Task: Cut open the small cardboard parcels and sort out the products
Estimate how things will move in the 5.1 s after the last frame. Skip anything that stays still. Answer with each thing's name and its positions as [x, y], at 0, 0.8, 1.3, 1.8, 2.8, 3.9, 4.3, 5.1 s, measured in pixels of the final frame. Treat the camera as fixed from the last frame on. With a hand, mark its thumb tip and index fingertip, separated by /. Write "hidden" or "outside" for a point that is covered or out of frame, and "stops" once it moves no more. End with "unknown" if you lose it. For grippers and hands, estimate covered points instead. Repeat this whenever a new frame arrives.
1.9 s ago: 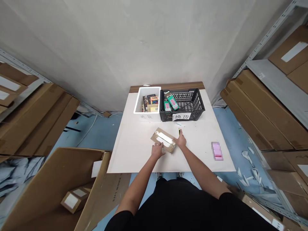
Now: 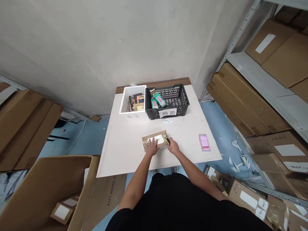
small flat cardboard parcel with white label: [155, 141] [162, 143] [150, 145] [144, 140] [143, 142] [141, 138] [141, 137] [145, 140]
yellow and black utility knife: [167, 141] [173, 144] [163, 146] [146, 150] [143, 135] [157, 150] [159, 150] [157, 142]
left hand: [159, 146]/[157, 139] [164, 152]/[157, 141] [148, 151]/[147, 149] [141, 147]/[139, 144] [143, 151]/[142, 136] [143, 147]/[138, 141] [141, 141]/[141, 134] [145, 146]/[145, 139]
right hand: [169, 145]/[168, 140] [171, 141]/[171, 141] [160, 144]/[162, 144] [143, 149]/[146, 147] [143, 138]/[143, 131] [155, 155]/[157, 146] [157, 154]/[161, 145] [157, 145]/[157, 139]

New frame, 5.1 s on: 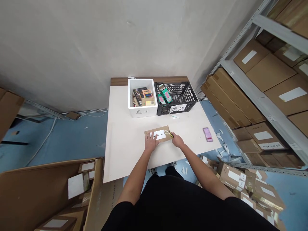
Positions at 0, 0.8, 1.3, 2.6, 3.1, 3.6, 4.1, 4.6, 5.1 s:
small flat cardboard parcel with white label: [158, 135] [158, 135] [159, 136] [158, 139] [159, 138] [159, 138] [158, 138] [159, 138] [166, 139]
yellow and black utility knife: [172, 136] [172, 137] [170, 139] hidden [172, 140] [175, 139] [174, 143] [182, 150] [187, 135]
left hand: [160, 141]/[157, 134] [159, 141]/[156, 134] [152, 139]/[151, 132] [159, 143]/[157, 137] [160, 144]/[157, 136] [160, 144]/[157, 136] [160, 144]/[157, 137] [157, 139]/[154, 130] [164, 139]/[156, 135]
right hand: [173, 139]/[171, 133] [175, 142]/[172, 136] [166, 141]/[172, 135] unknown

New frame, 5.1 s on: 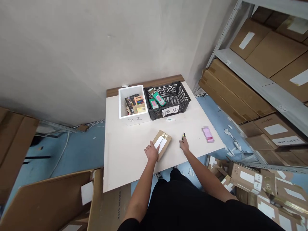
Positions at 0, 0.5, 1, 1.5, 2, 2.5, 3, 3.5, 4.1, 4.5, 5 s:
small flat cardboard parcel with white label: [160, 144] [163, 142] [163, 143] [167, 142] [167, 139] [169, 140] [162, 135] [157, 140] [159, 137] [158, 137] [160, 134]
translucent bubble wrap: hidden [171, 143] [171, 143] [171, 143] [171, 143] [171, 143] [163, 138] [154, 140] [153, 135] [154, 135] [155, 131]
left hand: [158, 145]/[150, 142] [156, 143]/[157, 149] [155, 144]/[156, 149] [162, 150]/[163, 147] [169, 145]/[165, 145] [176, 155]/[173, 149] [166, 150]/[165, 149] [157, 156]/[156, 156] [158, 153]/[158, 153] [158, 152]/[158, 152] [159, 149]/[159, 149]
right hand: [178, 141]/[182, 137] [166, 142]/[168, 132] unknown

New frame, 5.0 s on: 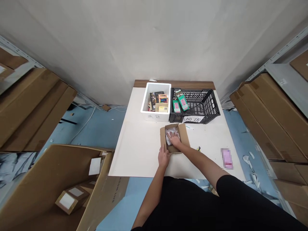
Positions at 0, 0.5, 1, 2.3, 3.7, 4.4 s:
small flat cardboard parcel with white label: [174, 139] [171, 139] [149, 140] [146, 143] stops
translucent bubble wrap: [172, 136] [170, 136] [183, 142] [189, 147] [187, 154] [187, 154]
flat pink illustrated product packet: hidden hidden [169, 140] [171, 145] [181, 124] [180, 125]
left hand: [169, 154]/[169, 155] [166, 154]/[166, 154] [145, 155]/[145, 154] [169, 143]/[167, 142] [192, 144]/[189, 133] [180, 137]/[175, 129]
right hand: [172, 139]/[167, 133] [173, 135]/[169, 131] [179, 148]/[177, 136] [182, 152]/[184, 145] [193, 147]/[188, 135] [195, 140]/[191, 132]

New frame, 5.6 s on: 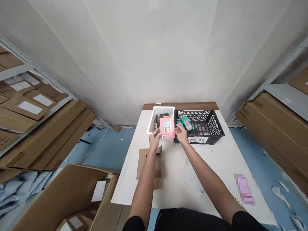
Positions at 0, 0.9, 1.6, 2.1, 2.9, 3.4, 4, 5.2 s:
small flat cardboard parcel with white label: [152, 165] [152, 165] [152, 165] [152, 165] [158, 164] [174, 164] outside hidden
translucent bubble wrap: [195, 180] [198, 173] [185, 175] [172, 170] [157, 165] [173, 168] outside hidden
flat pink illustrated product packet: [167, 128] [165, 117] stops
left hand: [162, 134]/[159, 128] [195, 186]/[193, 181] [184, 188]/[186, 182] [145, 184]/[146, 179] [155, 185]/[156, 179] [165, 183]/[167, 182] outside outside
right hand: [174, 131]/[176, 125] [195, 182]/[193, 177] [182, 170]/[180, 168] unknown

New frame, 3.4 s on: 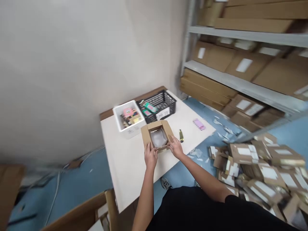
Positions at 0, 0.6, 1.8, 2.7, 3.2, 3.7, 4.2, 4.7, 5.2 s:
small flat cardboard parcel with white label: [158, 137] [264, 142] hidden hidden hidden hidden hidden hidden hidden
translucent bubble wrap: [158, 137] [295, 145] hidden hidden hidden hidden hidden hidden hidden
left hand: [158, 151]/[159, 149] [258, 151]/[261, 151] [205, 152]/[204, 144] outside outside outside outside outside outside
right hand: [170, 146]/[168, 145] [274, 162]/[273, 158] [218, 143]/[215, 135] outside outside outside outside outside unknown

